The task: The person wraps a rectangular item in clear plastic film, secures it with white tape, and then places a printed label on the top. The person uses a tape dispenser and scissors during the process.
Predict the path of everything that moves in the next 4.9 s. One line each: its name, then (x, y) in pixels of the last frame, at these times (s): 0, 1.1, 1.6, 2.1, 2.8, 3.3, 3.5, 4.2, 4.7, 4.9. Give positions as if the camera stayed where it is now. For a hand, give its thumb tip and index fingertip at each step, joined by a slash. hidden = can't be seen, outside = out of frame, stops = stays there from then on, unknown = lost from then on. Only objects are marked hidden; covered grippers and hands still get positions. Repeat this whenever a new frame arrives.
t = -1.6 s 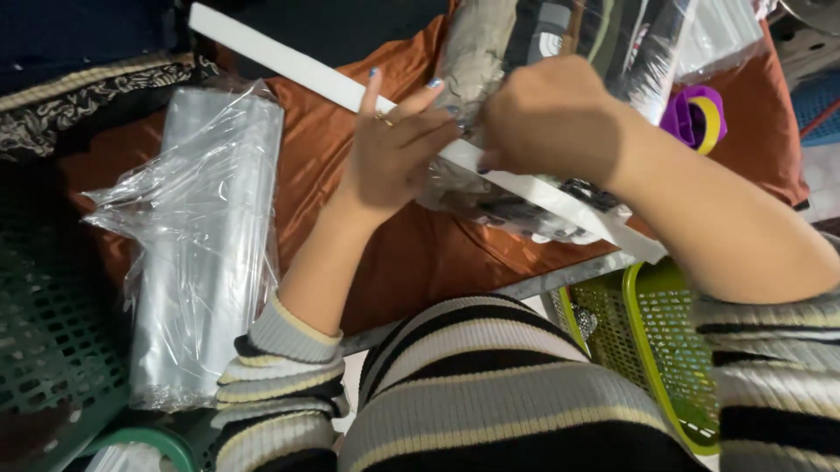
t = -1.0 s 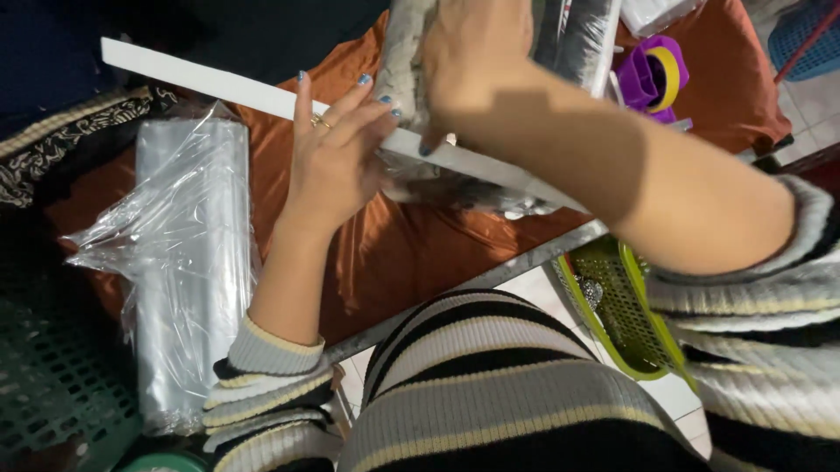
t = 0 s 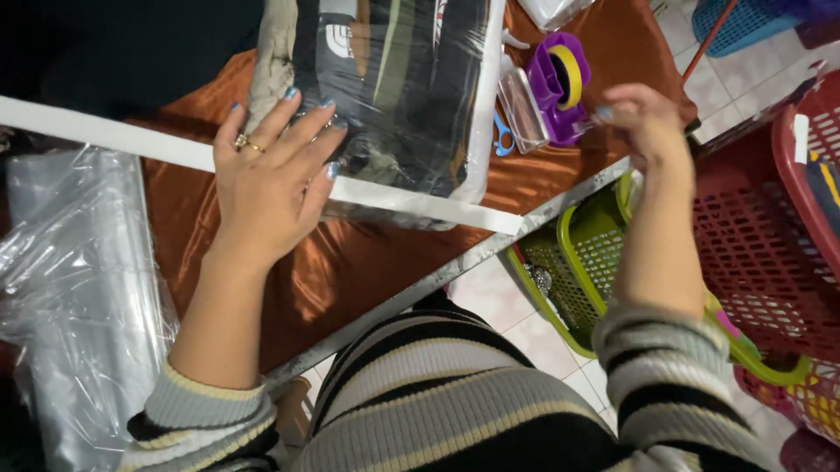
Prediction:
plastic-wrapped stack of folded clothes: (387, 66) (383, 63) (385, 70) (374, 53) (377, 54) (376, 58) (364, 72) (377, 74) (321, 113) (312, 88)
long white cardboard strip: (223, 160) (235, 156) (239, 155) (234, 134) (525, 204) (486, 111) (461, 53) outside outside outside
left hand: (327, 170)/(341, 138) (338, 161)/(358, 131) (352, 171)/(361, 133) (430, 175)/(437, 124) (427, 181)/(437, 135) (456, 225)/(434, 138) (443, 219)/(433, 151) (302, 200)/(271, 181) (230, 229)/(180, 216) (294, 193)/(231, 203)
right hand: (604, 128)/(604, 113) (391, 201)/(413, 187) (418, 159)/(457, 72) (504, 194)/(515, 203) (738, 243)/(739, 259) unknown

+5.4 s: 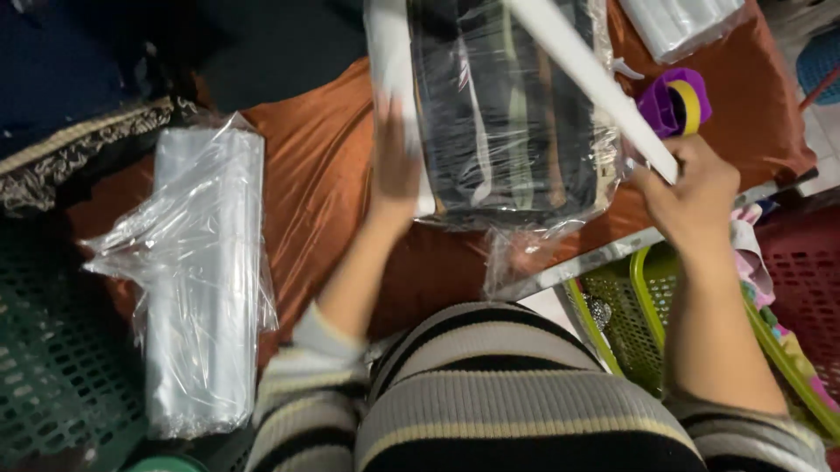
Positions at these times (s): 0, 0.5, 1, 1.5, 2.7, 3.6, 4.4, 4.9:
long white cardboard strip: (564, 46) (391, 132) (389, 203) (421, 225) (436, 255) (446, 218) (451, 208) (481, 207)
left hand: (424, 148)/(393, 98) (518, 232)/(522, 217) (517, 188)/(501, 187) (507, 244)/(517, 239) (489, 247)/(495, 237) (436, 233)/(446, 216) (460, 214)/(461, 200) (511, 206)/(528, 162)
right hand: (659, 171)/(661, 166) (638, 202)/(624, 180) (561, 214)/(569, 197) (523, 210)/(570, 209) (577, 210)/(603, 203) (590, 206)/(611, 198) (598, 190)/(616, 186) (694, 155)/(699, 147)

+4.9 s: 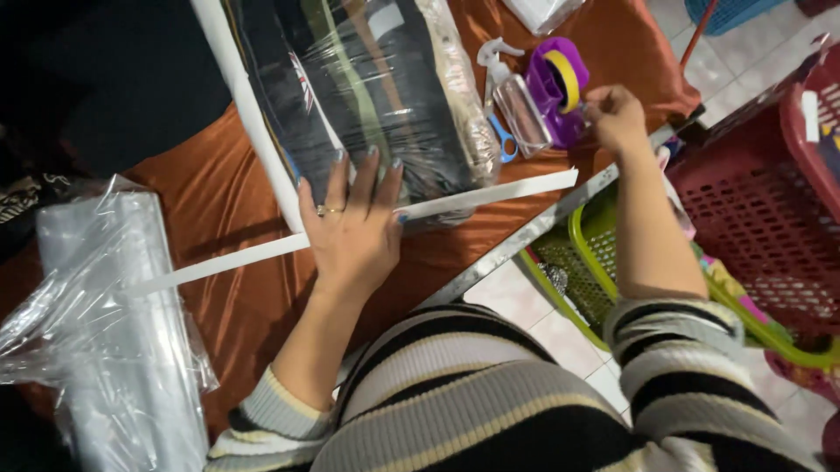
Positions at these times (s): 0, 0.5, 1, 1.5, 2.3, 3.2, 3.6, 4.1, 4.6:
plastic-wrapped stack of folded clothes: (344, 85) (346, 75) (346, 101) (336, 116) (339, 87) (334, 86) (334, 78) (326, 83) (334, 76)
long white cardboard strip: (361, 227) (361, 222) (358, 220) (343, 227) (342, 234) (365, 225) (363, 228) (360, 231) (357, 228)
right hand: (587, 107)/(590, 98) (608, 157)/(605, 142) (664, 108)/(658, 106) (453, 218)/(454, 215) (452, 193)/(468, 159) (433, 173)/(449, 157) (438, 169)/(444, 156) (443, 163)/(444, 147) (459, 130)/(449, 111)

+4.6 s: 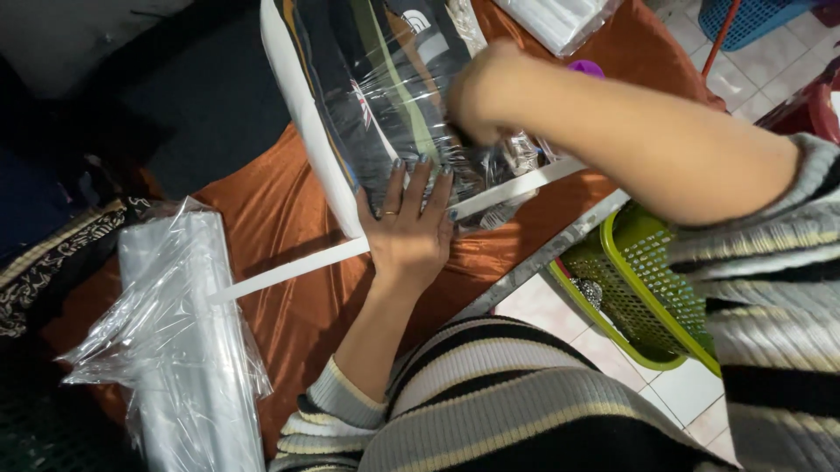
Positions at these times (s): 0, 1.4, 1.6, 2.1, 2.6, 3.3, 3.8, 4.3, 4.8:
plastic-wrapped stack of folded clothes: (387, 89) (435, 101) (435, 114) (408, 140) (408, 140) (414, 130) (397, 106) stops
long white cardboard strip: (407, 229) (441, 216) (438, 223) (413, 242) stops
piece of clear tape: hidden hidden hidden (473, 311) (445, 255) hidden hidden hidden hidden
left hand: (442, 213)/(445, 176) (457, 207)/(458, 162) (438, 224)/(432, 175) (466, 312)/(465, 300) (425, 232)/(422, 226) (414, 197)/(386, 142) (544, 299)/(559, 284) (595, 283)/(600, 275) (572, 271)/(569, 240)
right hand: (501, 135)/(491, 118) (642, 147)/(646, 153) (688, 134)/(690, 150) (486, 312)/(486, 303) (467, 278)/(459, 274) (464, 255)/(471, 277) (639, 110)/(643, 98) (670, 170)/(665, 148) (615, 182)/(616, 186)

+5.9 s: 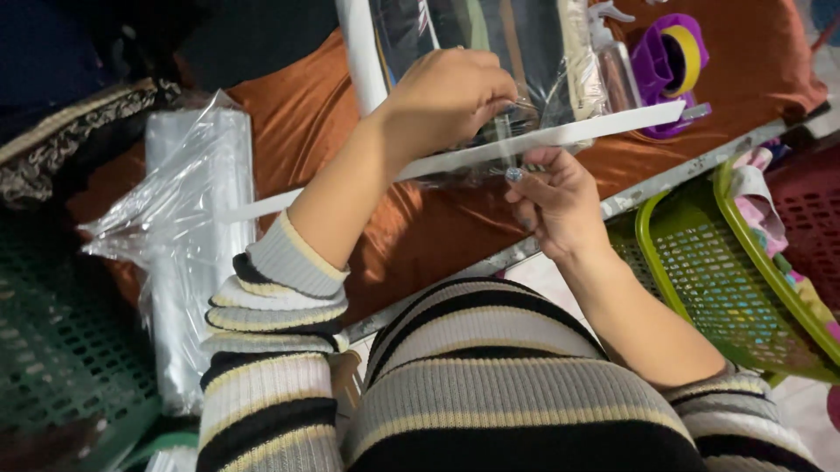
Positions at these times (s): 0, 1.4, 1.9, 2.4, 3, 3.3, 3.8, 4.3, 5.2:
plastic-wrapped stack of folded clothes: (466, 39) (410, 133) (427, 117) (447, 80) (458, 70) (449, 65) (471, 80) (394, 60) (415, 81)
long white cardboard strip: (459, 157) hidden hidden (639, 3) outside outside outside hidden hidden
left hand: (511, 105)/(507, 99) (561, 232)/(559, 180) (552, 244)/(561, 177) (389, 130)/(364, 90) (362, 97)/(395, 93) (342, 102)/(361, 108) (311, 185)/(296, 147) (396, 258)/(329, 179) (445, 256)/(454, 245)

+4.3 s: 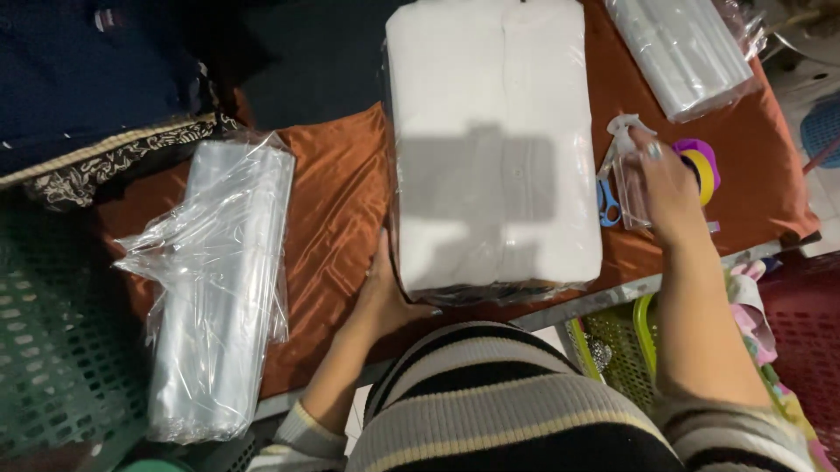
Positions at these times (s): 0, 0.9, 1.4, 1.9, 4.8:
plastic-wrapped stack of folded clothes: (492, 147) (538, 184) stops
left hand: (438, 310)/(381, 227) (488, 313)/(499, 303) (482, 294)/(504, 266) (427, 282)/(429, 264) (534, 320)/(548, 294)
right hand: (648, 152)/(634, 137) (590, 275)/(593, 271) (572, 269)/(574, 250) (690, 248)/(703, 237) unknown

